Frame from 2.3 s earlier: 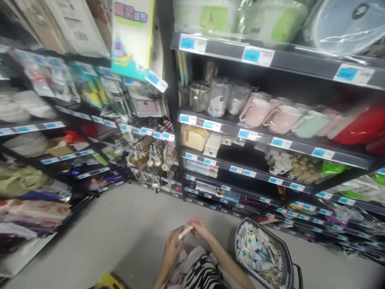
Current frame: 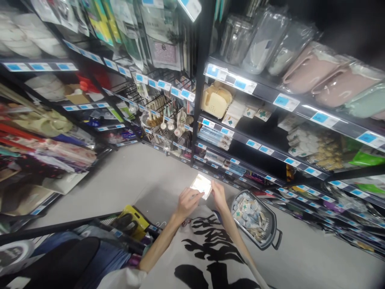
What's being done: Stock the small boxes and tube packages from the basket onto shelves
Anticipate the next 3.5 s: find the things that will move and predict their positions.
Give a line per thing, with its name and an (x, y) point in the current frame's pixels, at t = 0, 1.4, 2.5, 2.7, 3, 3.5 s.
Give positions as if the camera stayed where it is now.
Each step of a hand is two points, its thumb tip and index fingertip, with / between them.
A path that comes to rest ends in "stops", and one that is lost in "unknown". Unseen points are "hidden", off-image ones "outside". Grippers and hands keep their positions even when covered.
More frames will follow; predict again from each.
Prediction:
small flat box with green clover label: (202, 186) (196, 182) (242, 159) (257, 129) (255, 116) hidden
left hand: (197, 194)/(205, 194) (194, 187)/(192, 187) (201, 213)/(206, 215) unknown
right hand: (212, 181)/(205, 186) (206, 189)/(202, 185) (246, 159)/(246, 158) (260, 132)/(260, 132) (258, 115)/(259, 117) (252, 115)/(258, 111)

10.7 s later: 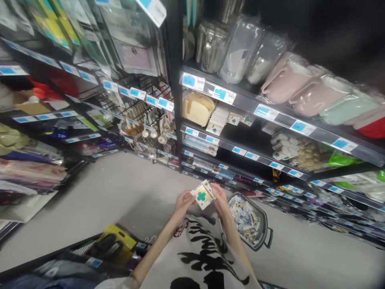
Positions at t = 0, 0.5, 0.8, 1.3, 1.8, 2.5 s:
small flat box with green clover label: (203, 195) (201, 195) (200, 195) (205, 195) (201, 194) (193, 198)
left hand: (197, 196)/(195, 194) (194, 197)/(192, 194) (194, 204)/(198, 203) (200, 207)/(205, 207) (195, 199)/(195, 194) (187, 195)/(188, 202)
right hand: (212, 189)/(210, 184) (207, 189)/(209, 186) (203, 190)/(200, 188) (208, 191)/(199, 186) (209, 194)/(210, 192) (199, 196)/(199, 198)

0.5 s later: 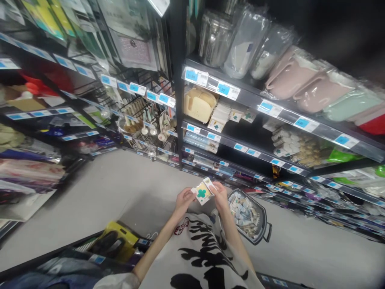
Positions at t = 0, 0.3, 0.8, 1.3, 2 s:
small flat box with green clover label: (203, 192) (203, 192) (208, 192) (204, 191) (196, 195)
left hand: (197, 194)/(194, 191) (197, 201)/(200, 200) (203, 203)/(208, 204) (197, 195)/(198, 191) (190, 192)/(190, 199)
right hand: (209, 186)/(211, 183) (205, 186)/(202, 185) (211, 188)/(201, 183) (212, 191)/(212, 189) (202, 193)/(201, 195)

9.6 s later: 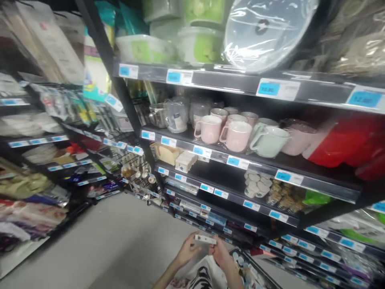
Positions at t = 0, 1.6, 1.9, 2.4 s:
small flat box with green clover label: (205, 239) (181, 221) (176, 221) (164, 235)
left hand: (201, 249)/(202, 234) (170, 227)/(173, 230) (173, 228)/(174, 219) (152, 231)/(179, 225)
right hand: (211, 234)/(213, 243) (187, 230)/(188, 229) (183, 233)/(183, 230) (164, 259)/(153, 262)

